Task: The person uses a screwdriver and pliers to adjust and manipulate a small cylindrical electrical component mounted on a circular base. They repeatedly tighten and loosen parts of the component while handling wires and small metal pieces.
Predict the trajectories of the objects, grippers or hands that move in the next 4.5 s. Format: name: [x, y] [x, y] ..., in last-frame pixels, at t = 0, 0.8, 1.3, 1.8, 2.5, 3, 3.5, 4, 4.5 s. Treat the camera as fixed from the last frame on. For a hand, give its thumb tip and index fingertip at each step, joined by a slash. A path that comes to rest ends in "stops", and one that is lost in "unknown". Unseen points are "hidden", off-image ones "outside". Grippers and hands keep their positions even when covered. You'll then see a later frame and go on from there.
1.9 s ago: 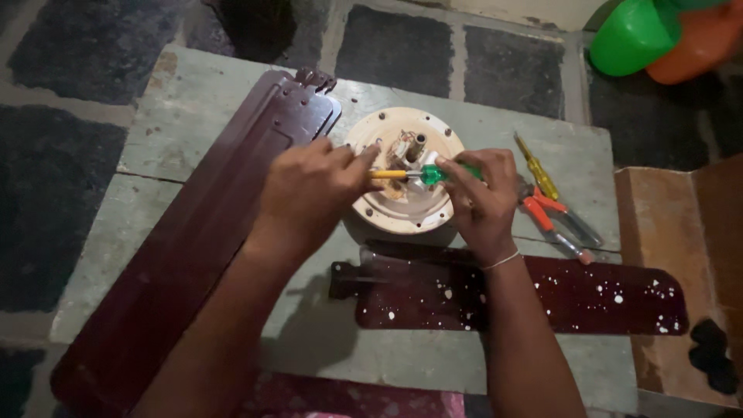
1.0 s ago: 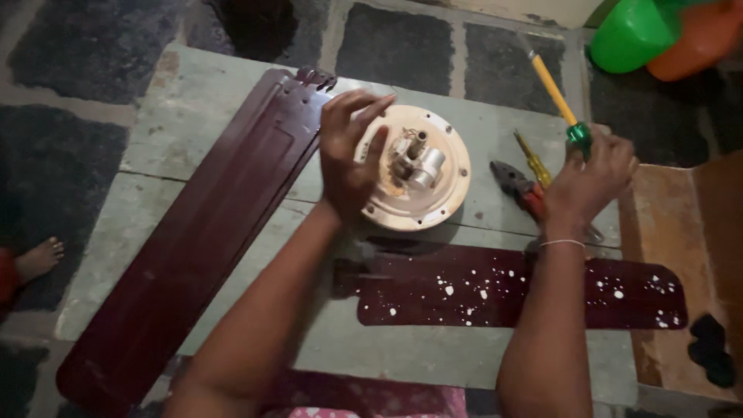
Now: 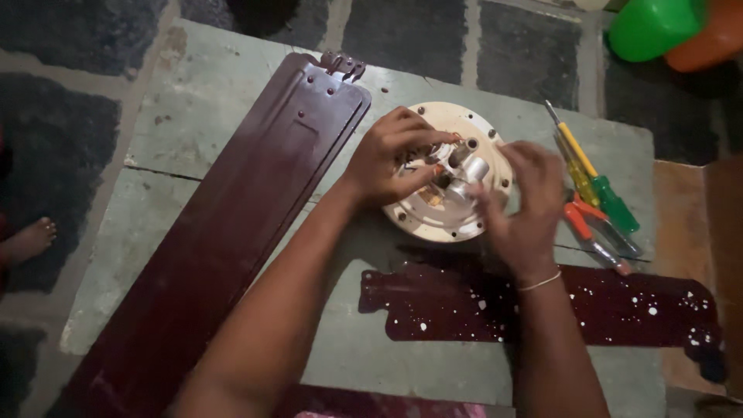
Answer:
silver cylindrical capacitor with white bracket: [468, 178] [465, 184] [462, 184] [475, 174] [477, 168] [477, 160] stops
left hand: [434, 173]/[455, 138] [442, 169]/[455, 146] [447, 162]/[455, 147] [447, 189]/[458, 146] [447, 180]/[457, 142] [447, 179]/[458, 143] [447, 178]/[456, 143] [445, 177]/[455, 142] [443, 187]/[458, 148]
right hand: [471, 187]/[501, 152] [451, 200]/[470, 166] [447, 199]/[477, 169] [459, 192]/[491, 166] [455, 188]/[481, 168] [453, 177]/[463, 170] [461, 176]/[460, 177] [452, 179]/[455, 182] [450, 183]/[457, 188]

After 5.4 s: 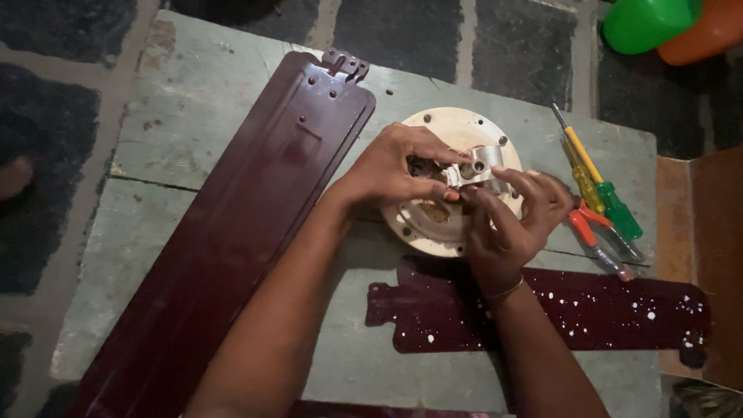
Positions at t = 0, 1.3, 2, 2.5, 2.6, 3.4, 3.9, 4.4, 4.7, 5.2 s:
left hand: [452, 204]/[468, 161] [444, 194]/[452, 164] [464, 165]/[480, 155] [465, 178]/[475, 159] [464, 179]/[475, 160] [443, 191]/[466, 151] [443, 193]/[467, 153] [442, 194]/[465, 151] [455, 206]/[468, 152] [452, 196]/[469, 156]
right hand: [467, 192]/[474, 194] [473, 196]/[475, 193] [469, 197]/[476, 195] [473, 192]/[472, 191] [473, 192]/[472, 191] [476, 191]/[477, 186] [478, 195]/[475, 188] [485, 183]/[475, 180] [475, 185]/[476, 183] [472, 193]/[476, 190]

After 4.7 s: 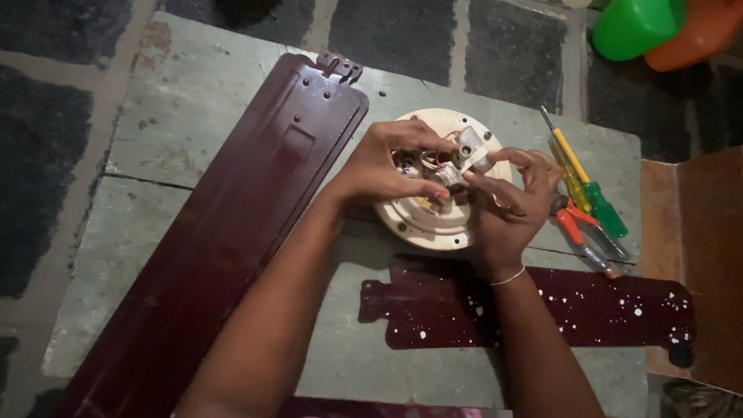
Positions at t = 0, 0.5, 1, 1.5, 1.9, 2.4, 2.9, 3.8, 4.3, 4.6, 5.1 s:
silver cylindrical capacitor with white bracket: [475, 150] [475, 157] [475, 166] [475, 162] [475, 160] [473, 151] [471, 157] stops
left hand: [444, 201]/[455, 147] [440, 191]/[457, 151] [428, 191]/[455, 157] [456, 169]/[466, 152] [456, 172]/[461, 154] [452, 164]/[461, 148] [451, 168]/[456, 152] stops
right hand: [463, 179]/[464, 178] [460, 187]/[464, 184] [457, 189]/[455, 192] [464, 189]/[459, 190] [462, 191]/[462, 187] [461, 175]/[460, 172] [456, 192]/[461, 182] [454, 186]/[458, 186] [461, 185]/[462, 183] [457, 177]/[469, 153] [459, 184]/[461, 170]

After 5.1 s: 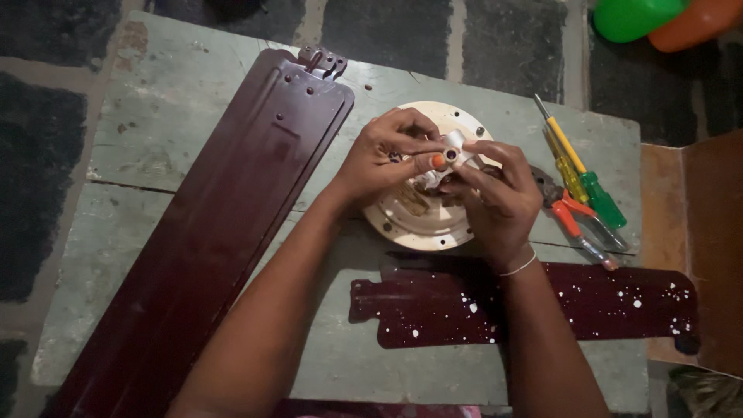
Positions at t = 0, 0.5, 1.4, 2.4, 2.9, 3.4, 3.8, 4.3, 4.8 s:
left hand: [440, 165]/[447, 147] [440, 164]/[446, 147] [441, 164]/[450, 146] [442, 165]/[447, 150] [441, 166]/[447, 151] [441, 166]/[448, 151] [442, 197]/[451, 151] [438, 187]/[442, 153] [436, 191]/[444, 155]
right hand: [451, 180]/[452, 165] [457, 177]/[452, 164] [448, 190]/[455, 187] [447, 189]/[458, 177] [443, 187]/[458, 176] [448, 182]/[455, 172] stops

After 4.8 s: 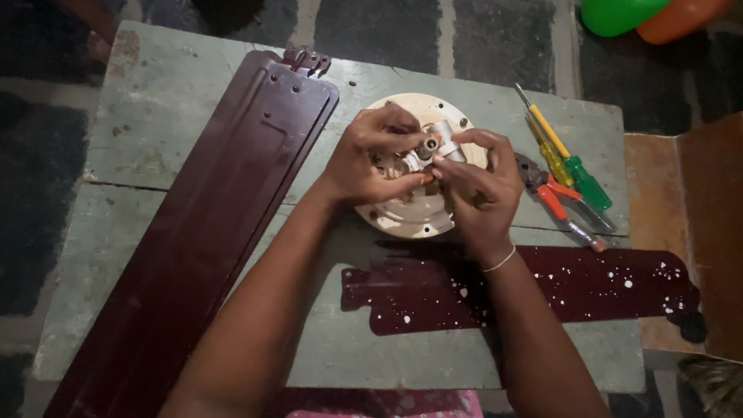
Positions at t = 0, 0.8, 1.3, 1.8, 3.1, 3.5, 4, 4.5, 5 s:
screwdriver with green handle and yellow shaft: [565, 152] [565, 152] [565, 152] [565, 152] [561, 162] [515, 178] [499, 169] [520, 189] [518, 190]
silver cylindrical capacitor with white bracket: [447, 142] [448, 137] [445, 136] [440, 133] [441, 134] [443, 124] [436, 121] stops
left hand: [422, 181]/[427, 145] [433, 168]/[447, 125] [430, 165]/[444, 127] [426, 159]/[435, 129] [427, 159]/[435, 130] [432, 150]/[437, 125] [426, 144]/[428, 117] stops
right hand: [432, 174]/[436, 155] [434, 165]/[439, 150] [433, 162]/[437, 150] [440, 160]/[437, 145] [560, 153]/[559, 139] [471, 178]/[487, 153] [472, 159]/[477, 126] [491, 188]/[484, 163] [489, 188]/[481, 163]

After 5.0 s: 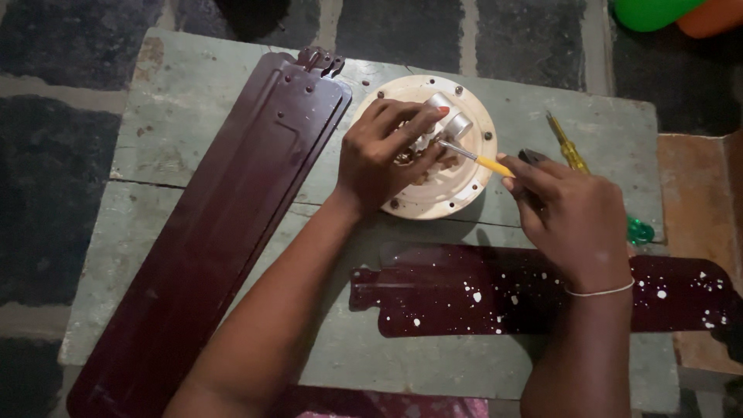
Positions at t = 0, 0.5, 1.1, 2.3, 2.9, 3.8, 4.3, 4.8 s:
screwdriver with green handle and yellow shaft: [537, 186] [543, 183] [539, 185] [537, 188] [539, 189] [545, 186] [544, 182] [514, 187]
left hand: [438, 144]/[443, 108] [438, 143]/[442, 110] [439, 145]/[445, 111] [437, 143]/[445, 110] [435, 145]/[445, 109] [438, 144]/[444, 111] [439, 147]/[447, 110] [453, 179]/[459, 154]
right hand: [507, 185]/[498, 159] [513, 184]/[506, 159] [510, 184]/[501, 158] [509, 187]/[500, 160] [511, 188]/[500, 162] [509, 178]/[515, 164] [507, 173]/[515, 157] [483, 183]/[483, 165]

